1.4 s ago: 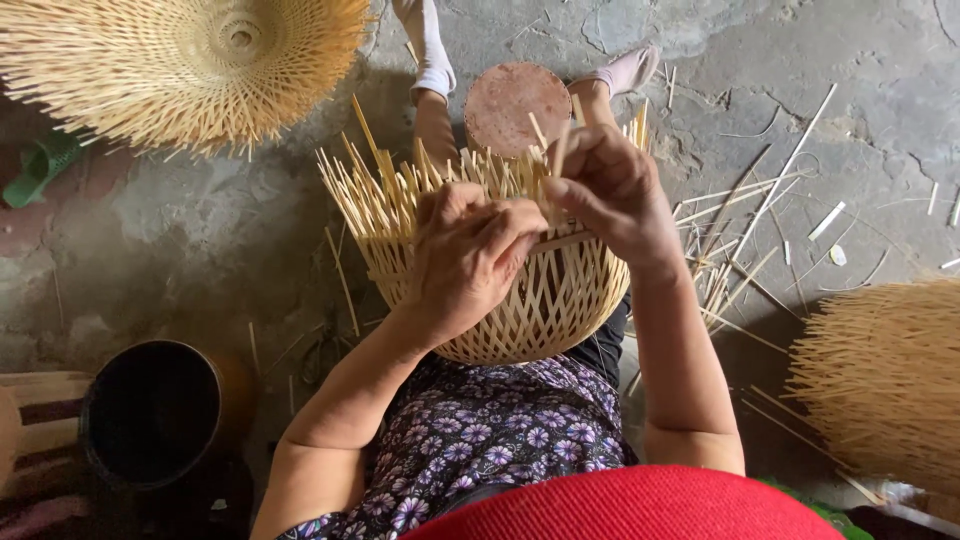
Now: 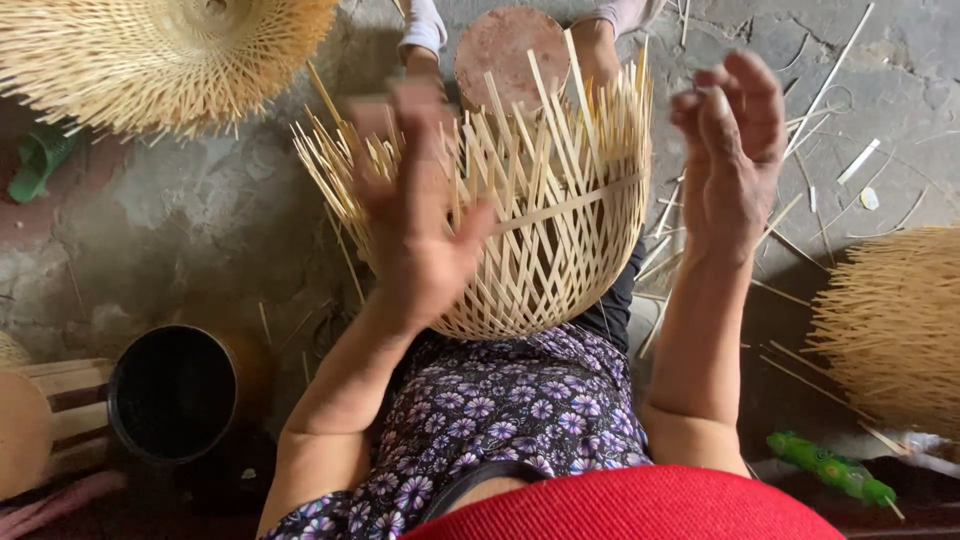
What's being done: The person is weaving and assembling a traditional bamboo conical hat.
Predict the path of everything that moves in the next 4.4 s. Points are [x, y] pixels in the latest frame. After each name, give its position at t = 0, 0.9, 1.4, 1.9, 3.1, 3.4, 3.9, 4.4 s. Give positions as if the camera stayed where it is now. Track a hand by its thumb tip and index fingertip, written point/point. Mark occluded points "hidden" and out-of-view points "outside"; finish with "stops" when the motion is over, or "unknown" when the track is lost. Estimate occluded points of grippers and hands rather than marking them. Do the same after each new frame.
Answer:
woven bamboo basket frame with upright strip ends: [492, 213] [508, 212] [502, 215] [503, 218] [498, 191] [498, 201] [500, 236] [498, 228]
left hand: [481, 178]/[411, 121] [340, 203]/[350, 184] [508, 266]/[486, 280] [489, 294]/[460, 261] [520, 213]/[477, 148] [530, 210]/[512, 173] [489, 198]/[476, 175] [504, 208]/[490, 202]
right hand: [692, 121]/[709, 83] [670, 170]/[663, 128] [672, 171]/[665, 130] [676, 172]/[670, 128] [606, 146]/[591, 92] [604, 164]/[590, 126] [539, 179]/[546, 156] [505, 172]/[506, 149]

